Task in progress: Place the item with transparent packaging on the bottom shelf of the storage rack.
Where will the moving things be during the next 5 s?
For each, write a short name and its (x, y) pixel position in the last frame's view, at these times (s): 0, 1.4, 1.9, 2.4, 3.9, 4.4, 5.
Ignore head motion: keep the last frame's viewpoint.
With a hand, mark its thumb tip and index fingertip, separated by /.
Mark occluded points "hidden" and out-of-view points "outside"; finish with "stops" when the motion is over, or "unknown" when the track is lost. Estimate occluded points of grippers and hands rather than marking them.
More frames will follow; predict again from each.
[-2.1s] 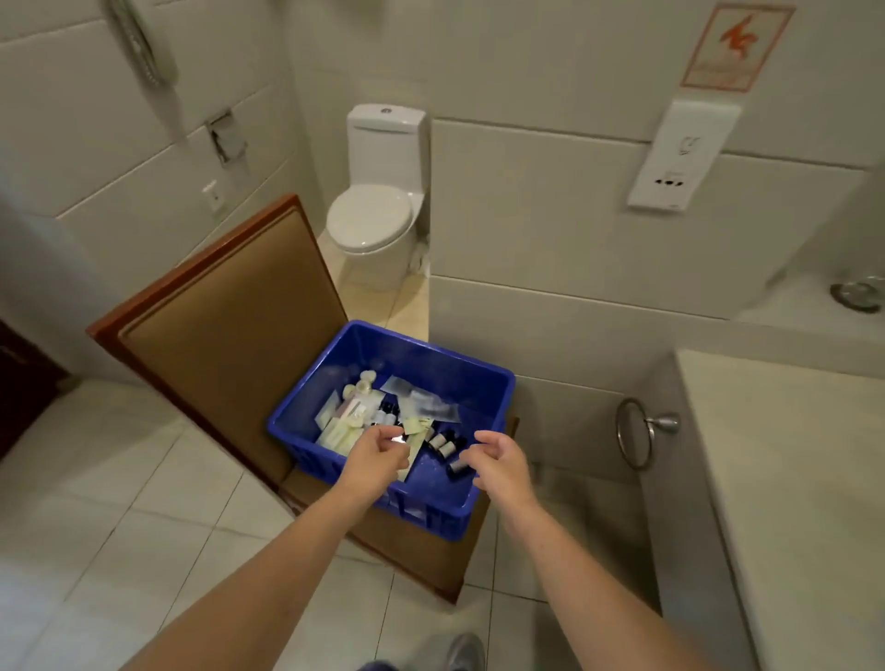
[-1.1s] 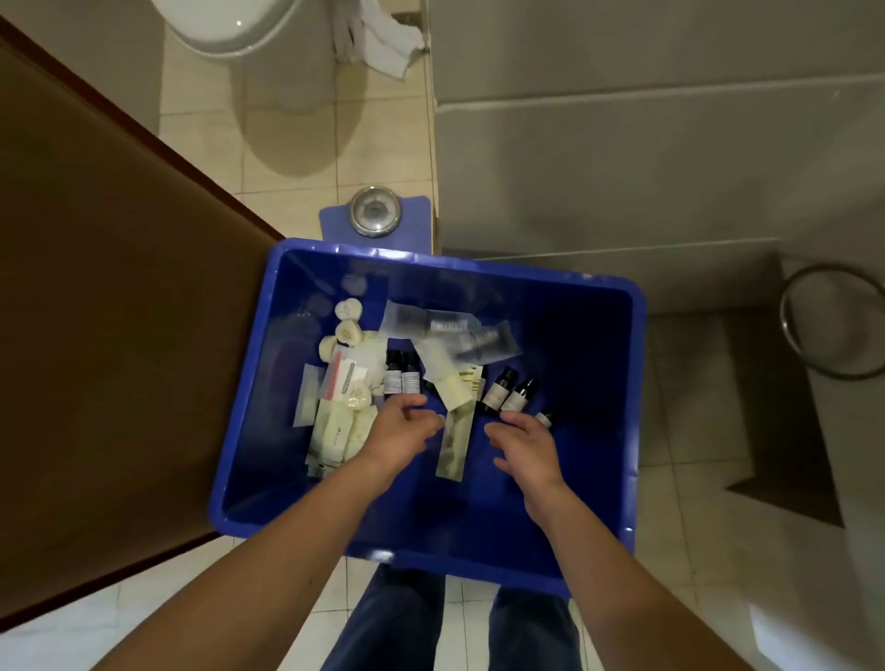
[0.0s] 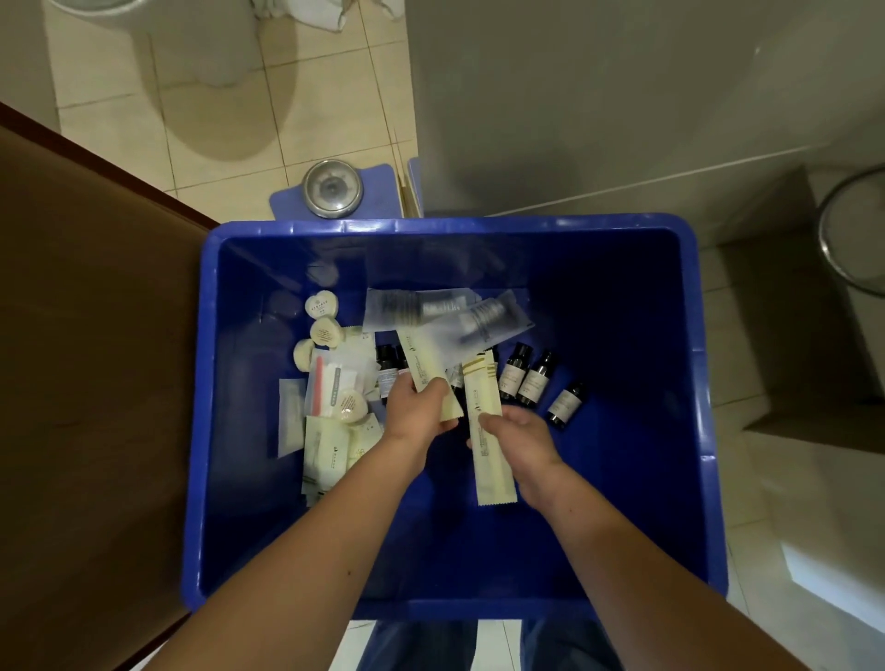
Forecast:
long pale yellow packet: (429, 371) outside hidden hidden outside outside outside
long pale yellow packet: (488, 432) hidden hidden hidden hidden outside outside
left hand: (441, 386)/(446, 377) outside unknown

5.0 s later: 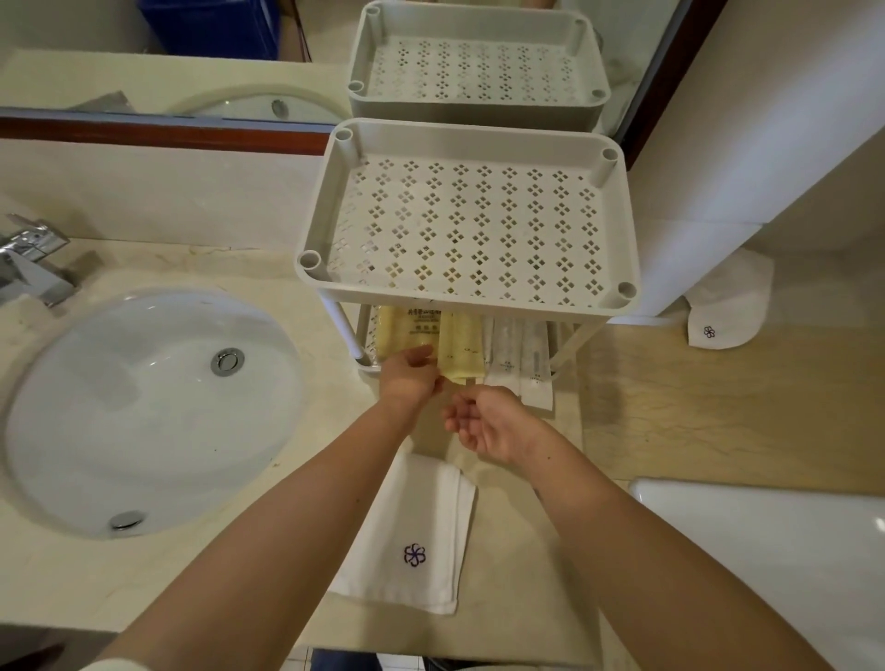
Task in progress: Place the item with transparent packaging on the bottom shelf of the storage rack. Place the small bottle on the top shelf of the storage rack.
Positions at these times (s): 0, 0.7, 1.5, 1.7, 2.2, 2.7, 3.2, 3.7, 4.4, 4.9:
left hand: (433, 373)/(428, 354) (326, 456)/(332, 434) outside outside outside outside outside outside outside outside
right hand: (453, 394)/(447, 402) (374, 461)/(370, 440) outside outside outside outside outside outside outside outside

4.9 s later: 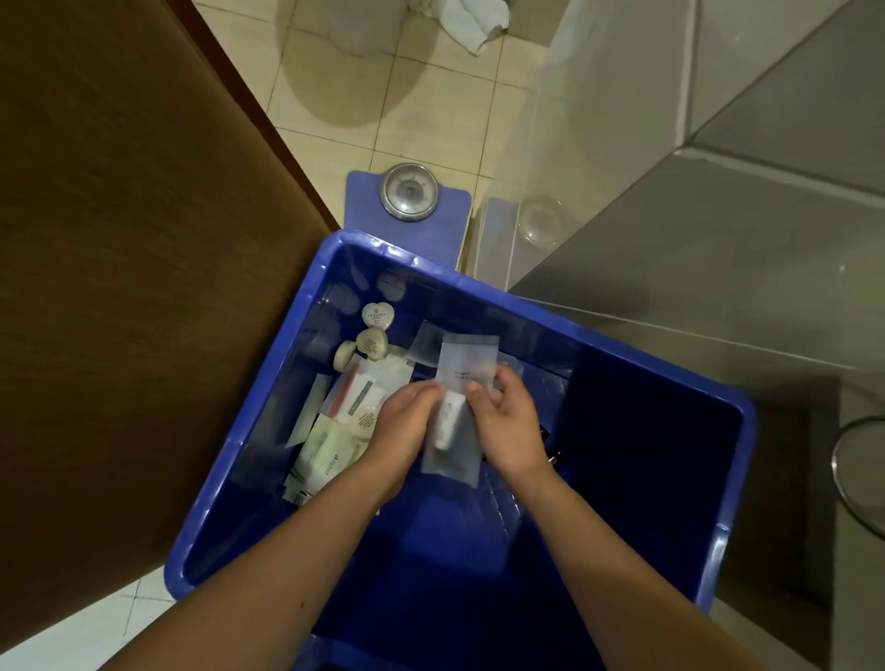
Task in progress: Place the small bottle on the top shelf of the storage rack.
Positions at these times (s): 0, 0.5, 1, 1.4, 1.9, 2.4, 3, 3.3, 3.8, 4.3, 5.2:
transparent razor kit packet: (460, 408) (401, 398) (399, 394) (404, 389) (501, 455) outside hidden hidden hidden hidden outside
transparent razor kit packet: (431, 344) (456, 355) (447, 368) (466, 372) (576, 527) outside hidden hidden hidden hidden outside
left hand: (442, 388)/(456, 384) (396, 390)/(404, 390) (390, 397)/(403, 390) (397, 405)/(412, 396) (494, 488)/(506, 497) outside unknown
right hand: (472, 385)/(463, 373) (449, 375)/(452, 345) (451, 375)/(445, 341) (477, 378)/(468, 370) (623, 509)/(579, 501) outside unknown

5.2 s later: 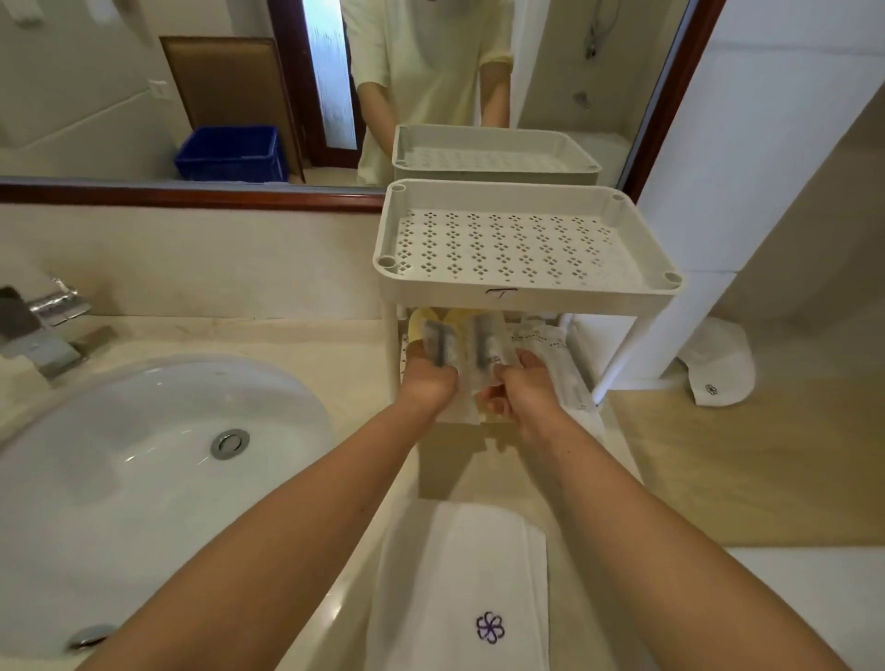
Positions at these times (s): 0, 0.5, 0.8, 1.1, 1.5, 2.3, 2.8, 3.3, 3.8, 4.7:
transparent razor kit packet: (445, 362) (432, 341) (437, 347) (426, 363) (426, 363) (426, 363) hidden hidden hidden hidden
transparent razor kit packet: (489, 353) (468, 342) (472, 351) (459, 363) (459, 363) (459, 363) hidden hidden hidden hidden
left hand: (448, 374)/(432, 342) (446, 348)/(428, 320) (467, 382)/(446, 330) (434, 413)/(436, 390) (359, 463)/(364, 437) outside unknown
right hand: (501, 370)/(496, 355) (485, 365)/(473, 360) (500, 373)/(492, 353) (499, 422)/(499, 397) (441, 487)/(450, 451) outside unknown

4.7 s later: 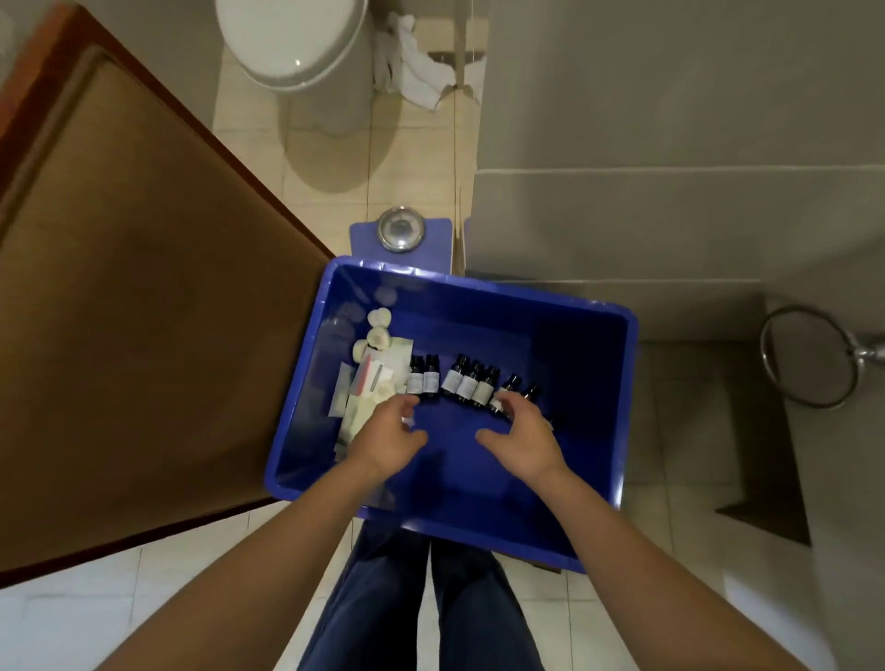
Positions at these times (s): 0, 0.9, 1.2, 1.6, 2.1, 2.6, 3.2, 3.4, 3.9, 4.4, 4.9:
small dark bottle with white label: (416, 378) (416, 378) (416, 378) (415, 378) (412, 362) (450, 389) (619, 465) (785, 593) hidden hidden hidden
small dark bottle with white label: (431, 378) (431, 378) (431, 378) (431, 378) (458, 366) (506, 422) (708, 561) outside hidden hidden hidden
left hand: (423, 431)/(414, 399) (418, 402)/(418, 345) (418, 396)/(418, 344) (418, 392)/(420, 346) (422, 391)/(415, 334) (465, 390)/(474, 357) (661, 448)/(661, 465) (849, 583)/(865, 612) unknown
right hand: (478, 431)/(496, 393) (430, 393)/(443, 343) (425, 391)/(437, 341) (425, 388)/(431, 345) (439, 389)/(460, 341) (501, 393)/(499, 395) (749, 529)/(717, 510) outside unknown

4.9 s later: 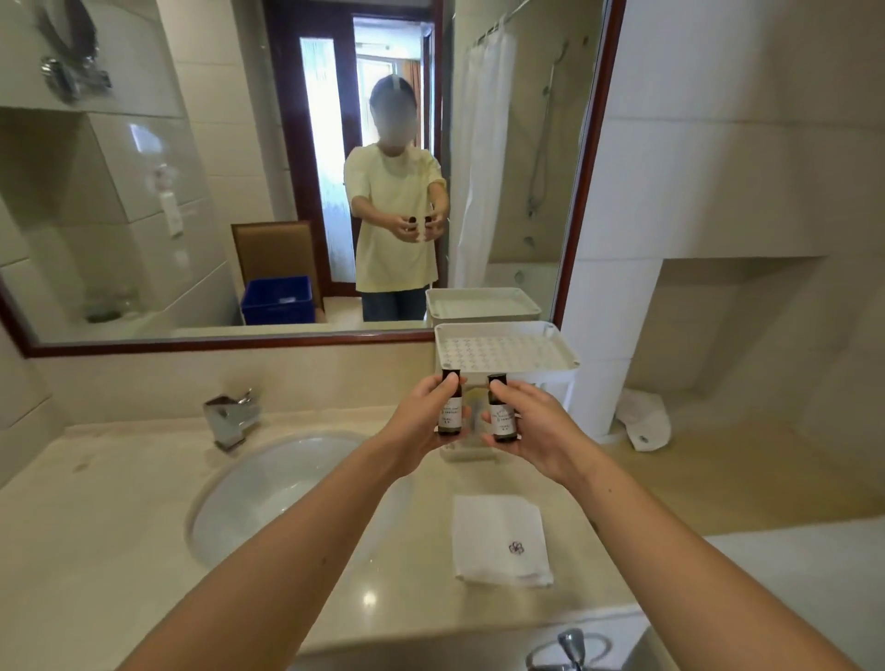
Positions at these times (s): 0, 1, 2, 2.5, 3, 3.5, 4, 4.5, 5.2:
small dark bottle with white label: (451, 403) (463, 311) (449, 323) (451, 320) (451, 322) (451, 322) hidden hidden hidden
small dark bottle with white label: (502, 410) (488, 314) (461, 322) (462, 319) (463, 321) (463, 321) hidden hidden hidden
left hand: (458, 377)/(468, 382) (470, 299)/(465, 294) (455, 317)/(450, 311) (454, 318)/(446, 304) (421, 335)/(415, 324) (305, 412)/(295, 401) outside unknown
right hand: (487, 385)/(480, 385) (486, 300)/(487, 299) (459, 318)/(459, 312) (465, 321)/(466, 307) (439, 329)/(440, 321) (329, 401)/(325, 387) outside/(74, 666) outside unknown

